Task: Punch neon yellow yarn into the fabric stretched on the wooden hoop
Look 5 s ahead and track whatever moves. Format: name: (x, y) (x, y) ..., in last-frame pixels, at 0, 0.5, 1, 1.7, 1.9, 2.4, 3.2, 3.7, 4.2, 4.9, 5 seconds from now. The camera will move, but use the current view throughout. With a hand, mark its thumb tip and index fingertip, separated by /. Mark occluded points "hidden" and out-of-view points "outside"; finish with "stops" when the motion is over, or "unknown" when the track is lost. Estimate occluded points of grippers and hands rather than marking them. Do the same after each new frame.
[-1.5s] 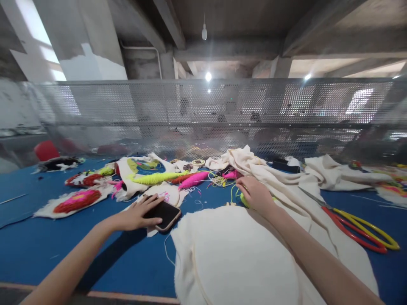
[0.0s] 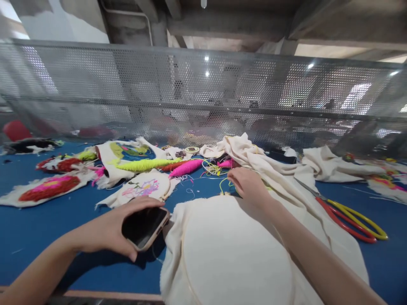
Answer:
black smartphone: (145, 226) (167, 221) stops
neon yellow yarn: (234, 186) (237, 189) (239, 183) (246, 182) stops
thin metal threading needle: hidden hidden hidden (221, 201) (221, 202) (222, 204) (218, 195) (222, 191) (226, 193) stops
left hand: (140, 257)/(165, 206) (157, 262)/(189, 214) (224, 188)/(221, 185) (216, 199)/(215, 206) (216, 201)/(215, 208) (217, 202)/(215, 209) (211, 187)/(211, 190) (210, 192)/(213, 195) (213, 194)/(216, 197) stops
right hand: (230, 178)/(229, 181) (231, 177)/(231, 180) (230, 183)/(227, 185) (224, 188)/(226, 192) (227, 185)/(229, 188) (230, 184)/(230, 188) (217, 198)/(219, 202) (226, 192)/(221, 193) (229, 194)/(228, 197) (230, 196)/(229, 200) (231, 193)/(229, 196)

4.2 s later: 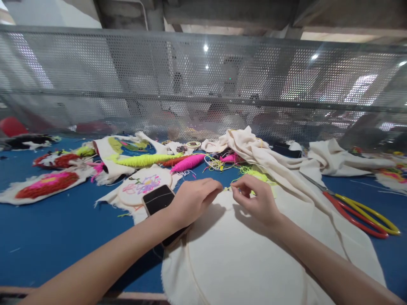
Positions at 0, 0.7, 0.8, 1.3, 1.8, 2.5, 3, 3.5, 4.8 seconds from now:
left hand: (218, 190)/(221, 192) (215, 189)/(220, 190) (216, 190)/(221, 191) (223, 196)/(227, 199) (216, 184)/(220, 186) (216, 187)/(220, 186) (216, 188)/(221, 188) (215, 190)/(221, 189) (218, 192)/(224, 192)
right hand: (235, 189)/(233, 192) (236, 192)/(235, 195) (237, 188)/(235, 191) (226, 196)/(224, 201) (227, 196)/(224, 201) (230, 195)/(227, 201) (236, 187)/(235, 193) (235, 191)/(235, 196) (234, 190)/(229, 195)

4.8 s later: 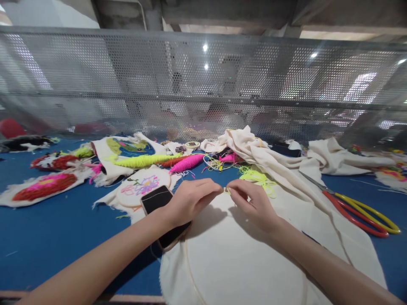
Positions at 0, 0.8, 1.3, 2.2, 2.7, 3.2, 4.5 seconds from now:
neon yellow yarn: (254, 177) (255, 177) (257, 178) (264, 174) (261, 174) (262, 173) (249, 182)
thin metal threading needle: (227, 189) (229, 189) (229, 191) (242, 147) (242, 148) (240, 147) (247, 142)
left hand: (216, 193)/(222, 193) (215, 194)/(219, 194) (219, 193)/(228, 191) (251, 93)/(260, 91) (247, 91)/(250, 82) (245, 94)/(254, 86) (257, 101)/(258, 109)
right hand: (232, 190)/(227, 196) (233, 191)/(231, 197) (224, 190)/(222, 195) (237, 179)/(222, 171) (240, 181)/(235, 187) (238, 181)/(238, 186) (243, 172)/(242, 177)

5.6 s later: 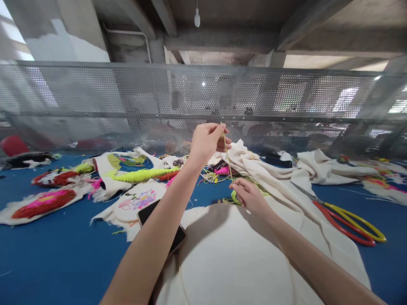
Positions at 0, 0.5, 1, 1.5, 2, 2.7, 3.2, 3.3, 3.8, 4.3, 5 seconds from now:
thin metal threading needle: (228, 159) (233, 160) (232, 159) (232, 160) (234, 164) (235, 165) (233, 165) (233, 165) (232, 163) (228, 163) (228, 164)
left hand: (226, 125)/(229, 133) (236, 139)/(240, 145) (235, 146)/(240, 148) (232, 141)/(236, 143) (238, 147)/(239, 145) (235, 151)/(239, 144) (230, 151)/(237, 146) (230, 151)/(237, 145) (232, 143)/(237, 145) (226, 147)/(233, 143) (228, 147)/(230, 147)
right hand: (232, 184)/(232, 189) (234, 182)/(234, 188) (233, 184)/(232, 189) (232, 184)/(231, 189) (237, 184)/(237, 189) (241, 182)/(241, 189) (240, 184)/(242, 190) (240, 183)/(242, 190) (236, 184)/(236, 189) (231, 187)/(232, 192) (231, 188)/(232, 193)

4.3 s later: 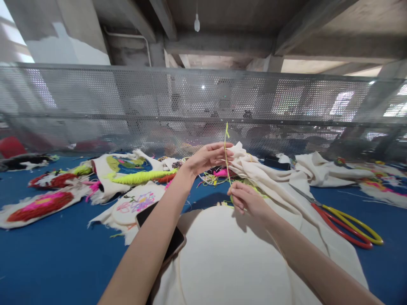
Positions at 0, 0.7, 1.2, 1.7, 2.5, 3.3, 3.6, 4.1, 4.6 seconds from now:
thin metal threading needle: (227, 165) (227, 167) (231, 165) (230, 167) (232, 164) stops
left hand: (225, 150)/(232, 146) (227, 149)/(229, 150) (230, 149)/(230, 149) (228, 147)/(230, 147) (224, 140)/(230, 139) (232, 141)/(240, 145) (230, 142)/(238, 142) (233, 134)/(240, 143) (230, 134)/(235, 142)
right hand: (230, 190)/(231, 195) (230, 190)/(231, 195) (233, 187)/(234, 190) (232, 186)/(234, 190) (233, 184)/(234, 190) (238, 184)/(239, 189) (237, 185)/(238, 190) (242, 183)/(242, 187) (240, 183)/(241, 187)

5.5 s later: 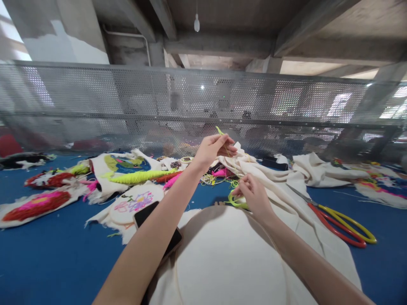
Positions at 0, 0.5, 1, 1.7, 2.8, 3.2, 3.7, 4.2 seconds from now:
neon yellow yarn: (236, 199) (236, 198) (238, 198) (244, 196) (249, 194) (247, 195) (242, 192) (246, 189)
thin metal threading needle: (234, 167) (233, 165) (235, 161) (262, 146) hidden hidden hidden hidden
left hand: (229, 135)/(234, 143) (231, 141)/(234, 147) (240, 154)/(244, 155) (220, 144)/(218, 132) (169, 126)/(171, 122) (180, 130)/(186, 127) (196, 206)/(198, 208) (197, 203)/(200, 203)
right hand: (239, 182)/(240, 186) (236, 186)/(238, 190) (239, 183)/(240, 187) (256, 168)/(254, 170) (251, 180)/(251, 184) (253, 184)/(252, 188) (243, 193)/(241, 196) (253, 182)/(250, 185)

